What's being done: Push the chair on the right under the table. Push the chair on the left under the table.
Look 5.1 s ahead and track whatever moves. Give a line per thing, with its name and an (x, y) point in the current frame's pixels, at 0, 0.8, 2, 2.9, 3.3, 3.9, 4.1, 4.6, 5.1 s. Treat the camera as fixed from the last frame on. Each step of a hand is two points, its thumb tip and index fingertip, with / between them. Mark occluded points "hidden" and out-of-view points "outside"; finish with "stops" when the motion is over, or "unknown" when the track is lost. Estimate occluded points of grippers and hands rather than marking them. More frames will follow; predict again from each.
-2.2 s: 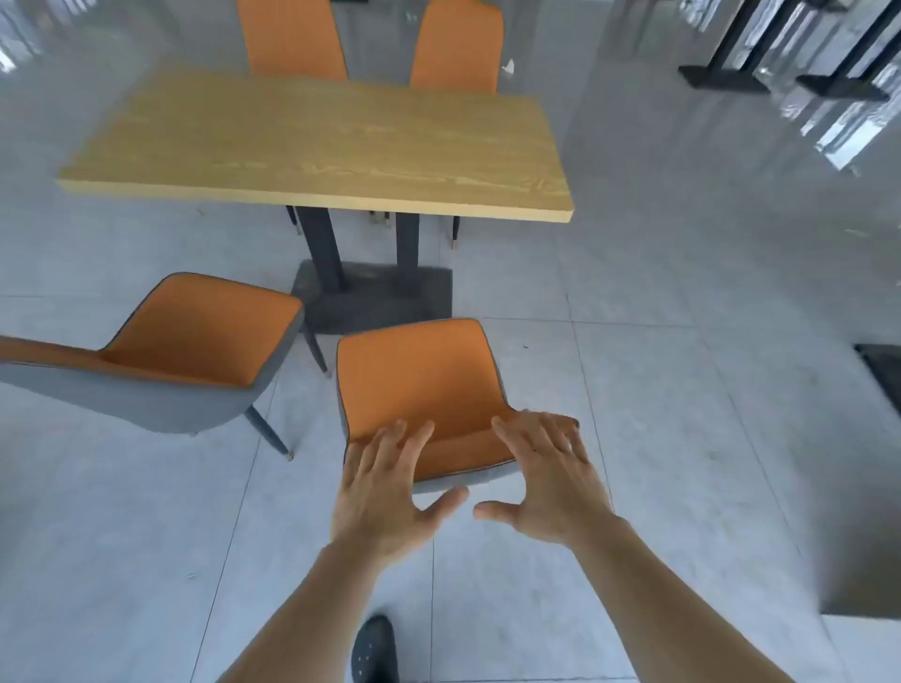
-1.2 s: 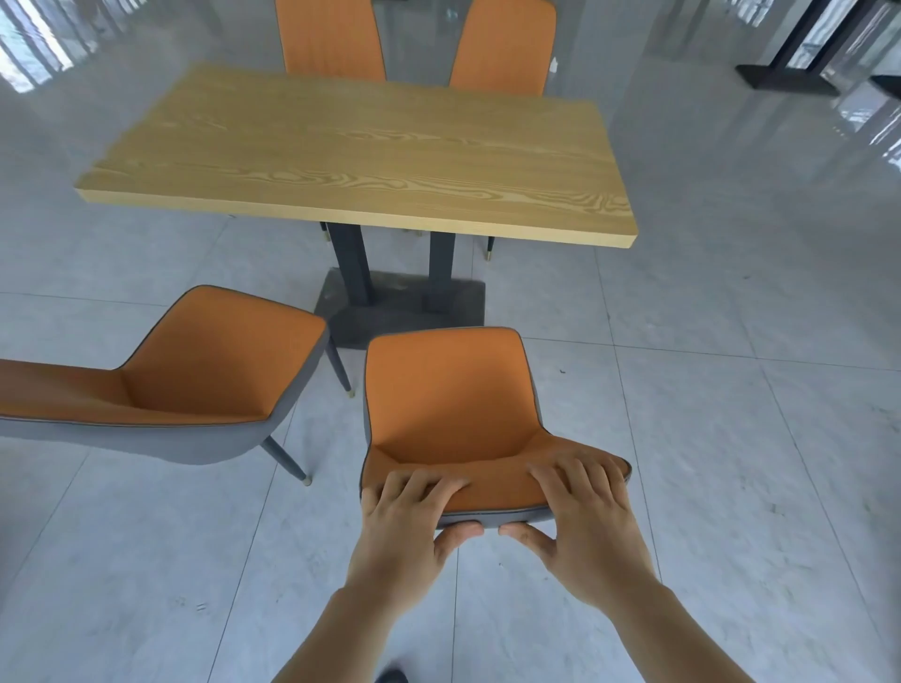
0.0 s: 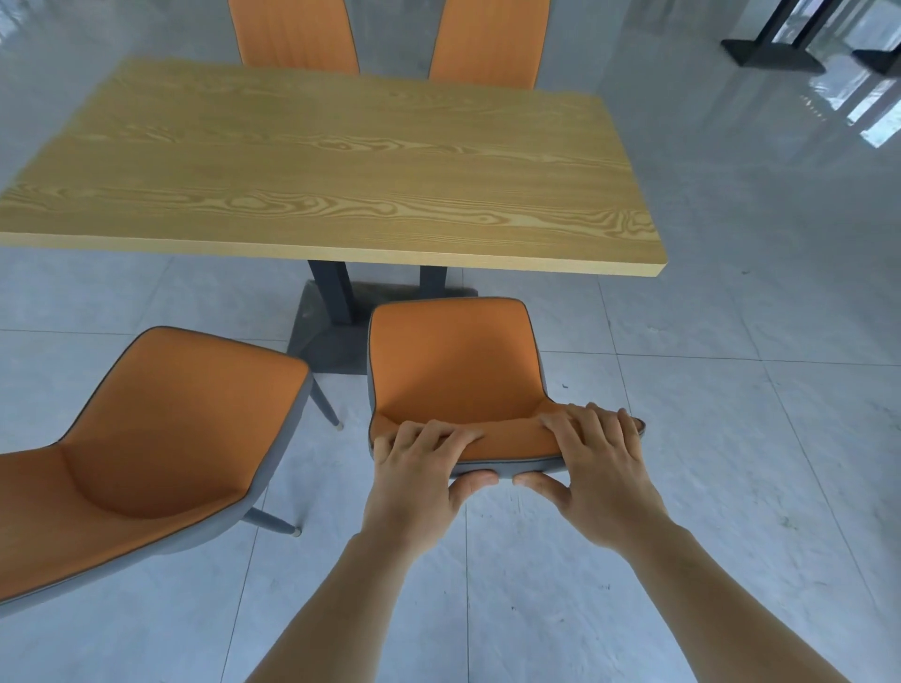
orange chair with grey back: (465, 394) (431, 377) stops
orange chair with grey back: (155, 451) (155, 451) (155, 451) (105, 402) (129, 348) (85, 330) (54, 332) stops
left hand: (492, 463)/(475, 435) (502, 470)/(476, 405) outside outside outside outside outside outside outside
right hand: (518, 468)/(545, 428) (511, 490)/(543, 398) outside outside outside/(60, 383) outside/(45, 378) outside/(20, 345) outside outside

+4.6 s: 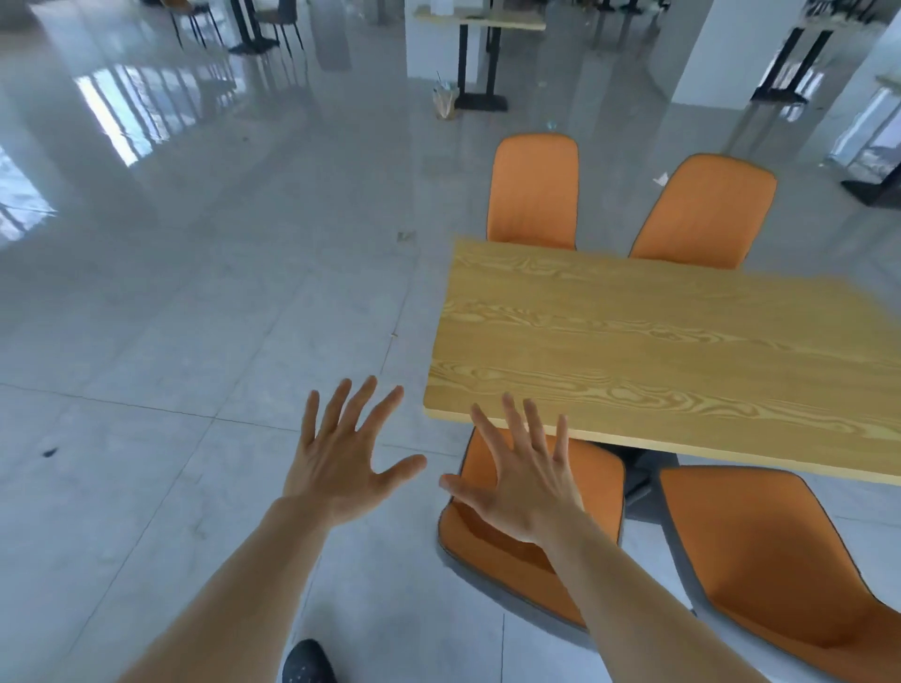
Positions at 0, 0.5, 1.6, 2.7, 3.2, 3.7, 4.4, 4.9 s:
orange chair with grey back: (534, 193) (534, 193) (534, 193) (534, 193) (534, 193) (534, 193) (534, 193) (549, 203)
left hand: (421, 456)/(396, 383) (161, 252)/(139, 208) (274, 44)/(263, 25) outside (563, 8)/(585, 6) (577, 48)/(603, 55) (547, 120)/(557, 132) (554, 126)/(554, 148)
right hand: (444, 474)/(476, 399) (184, 263)/(228, 216) (293, 47)/(314, 32) (485, 3)/outside (566, 13)/(592, 7) (567, 56)/(576, 60) (539, 117)/(527, 139) (547, 119)/(532, 151)

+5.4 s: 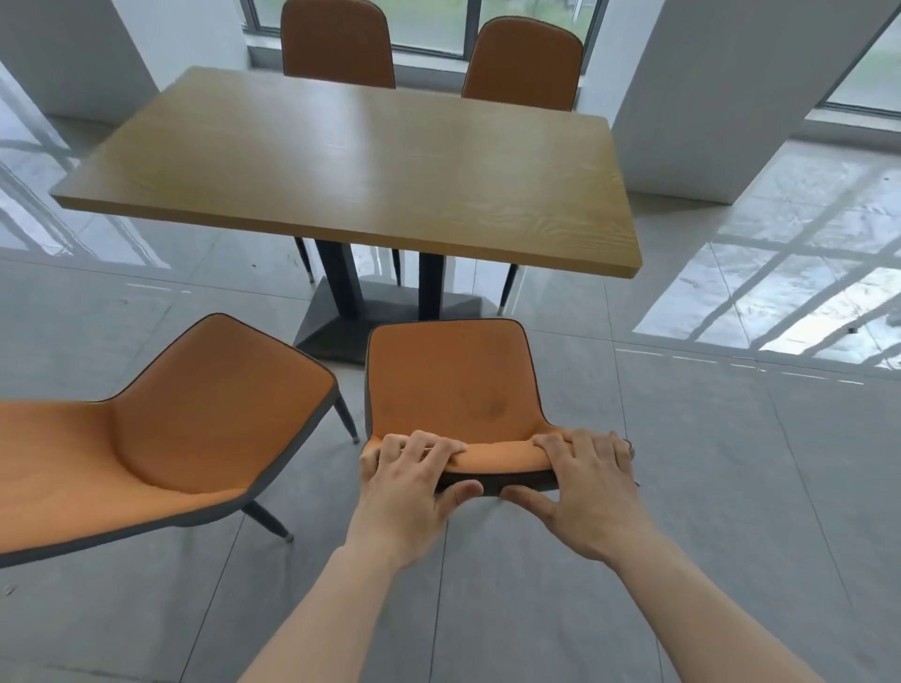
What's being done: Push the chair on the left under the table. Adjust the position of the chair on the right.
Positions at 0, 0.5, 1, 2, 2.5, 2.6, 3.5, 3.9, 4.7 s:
orange chair with grey back: (458, 401) (454, 360) (456, 346) (457, 359) stops
orange chair with grey back: (183, 430) (183, 430) (183, 430) (183, 430) (183, 430) (183, 430) (167, 417) (194, 373) (228, 325)
left hand: (476, 475)/(463, 444) (459, 393)/(452, 371) (474, 368)/(464, 353) (209, 357)/(222, 301) outside outside outside outside (12, 321)/(55, 306)
right hand: (511, 482)/(537, 437) (489, 403)/(522, 373) (501, 375)/(530, 349) (259, 364)/(340, 303) outside/(5, 391) outside outside outside/(36, 404) (65, 337)/(105, 315)

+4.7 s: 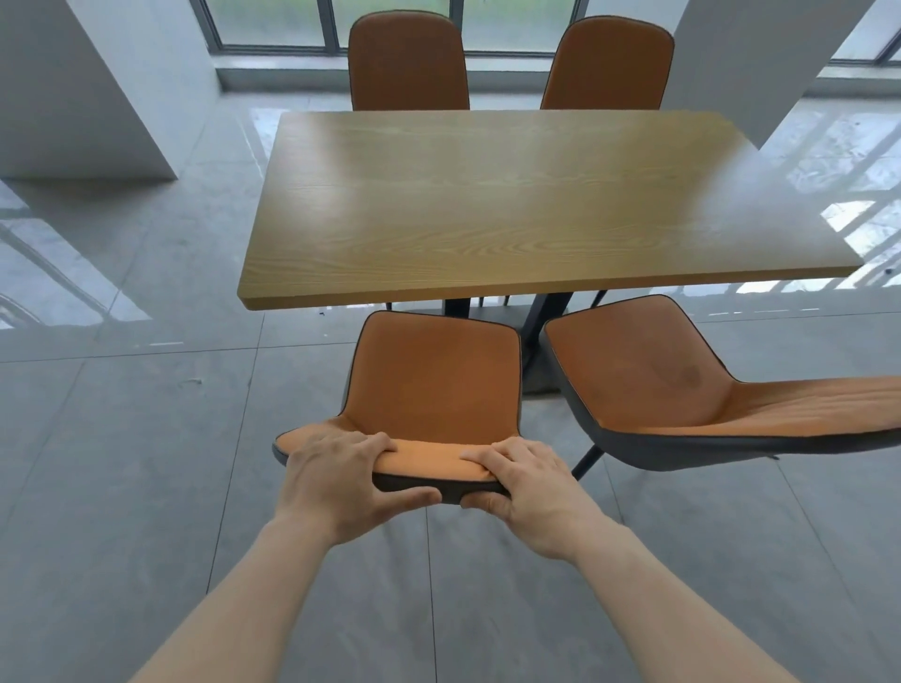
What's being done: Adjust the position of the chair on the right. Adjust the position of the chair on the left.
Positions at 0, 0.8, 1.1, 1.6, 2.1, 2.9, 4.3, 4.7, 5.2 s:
orange chair with grey back: (669, 387) (669, 387) (669, 387) (669, 387) (669, 387) (691, 379) (730, 397) (760, 392) (760, 392)
orange chair with grey back: (429, 401) (449, 417) (449, 414) (451, 419) (458, 421) stops
left hand: (438, 489)/(392, 446) (471, 521)/(420, 460) (478, 509)/(426, 450) (485, 523)/(434, 465) (557, 488)/(491, 415) outside/(842, 388) outside/(820, 432) outside/(813, 401) outside
right hand: (465, 488)/(463, 445) (516, 510)/(508, 452) (521, 500)/(508, 447) (530, 512)/(514, 458) (655, 492)/(659, 414) outside/(871, 378) outside/(871, 425) outside/(893, 394) outside

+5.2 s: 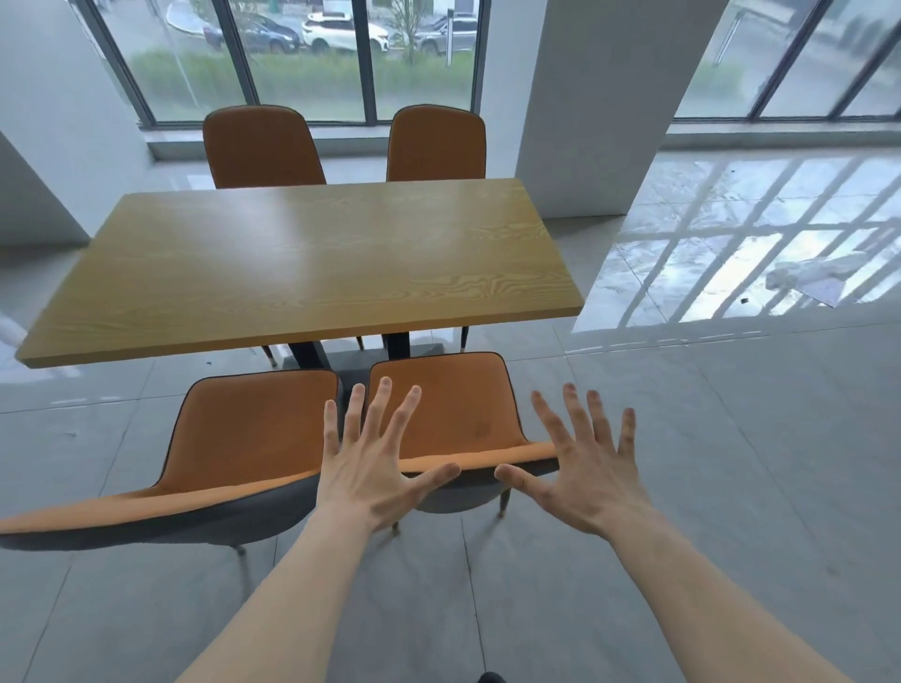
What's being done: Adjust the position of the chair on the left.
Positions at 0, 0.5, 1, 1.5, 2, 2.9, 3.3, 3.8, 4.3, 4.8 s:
orange chair with grey back: (436, 144) (436, 144) (436, 144) (436, 144) (436, 144) (436, 144) (436, 144) (436, 144) (438, 161) (423, 176)
left hand: (455, 463)/(413, 381) (611, 414)/(556, 330) (799, 273)/(751, 207) (736, 134)/(703, 98) (657, 73)/(629, 52) (464, 32)/(434, 29) (425, 51)/(406, 60) (456, 90)/(461, 106) (447, 103)/(456, 126) (425, 99)/(436, 122)
right hand: (502, 467)/(541, 385) (651, 415)/(674, 339) (845, 275)/(858, 225) (776, 127)/(794, 97) (679, 71)/(680, 58) (473, 24)/(455, 19) (422, 42)/(391, 50) (449, 82)/(428, 100) (442, 96)/(429, 123) (419, 98)/(408, 125)

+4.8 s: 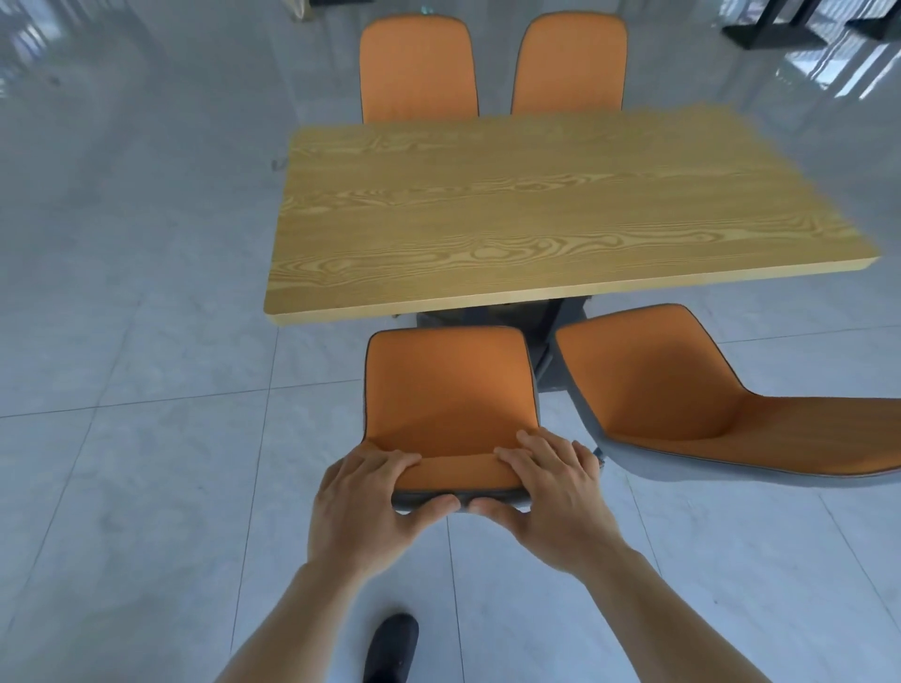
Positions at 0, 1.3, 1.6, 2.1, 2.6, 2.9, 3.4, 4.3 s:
orange chair with grey back: (697, 399) (697, 399) (697, 399) (697, 399) (761, 398) (755, 405) (755, 413) (754, 414)
left hand: (452, 497)/(417, 459) (471, 497)/(431, 443) (595, 444)/(536, 383) outside/(846, 394) outside/(870, 436) outside/(860, 444) outside/(847, 458) outside/(841, 455)
right hand: (473, 498)/(498, 454) (497, 503)/(515, 445) (668, 455)/(669, 401) outside outside outside outside outside

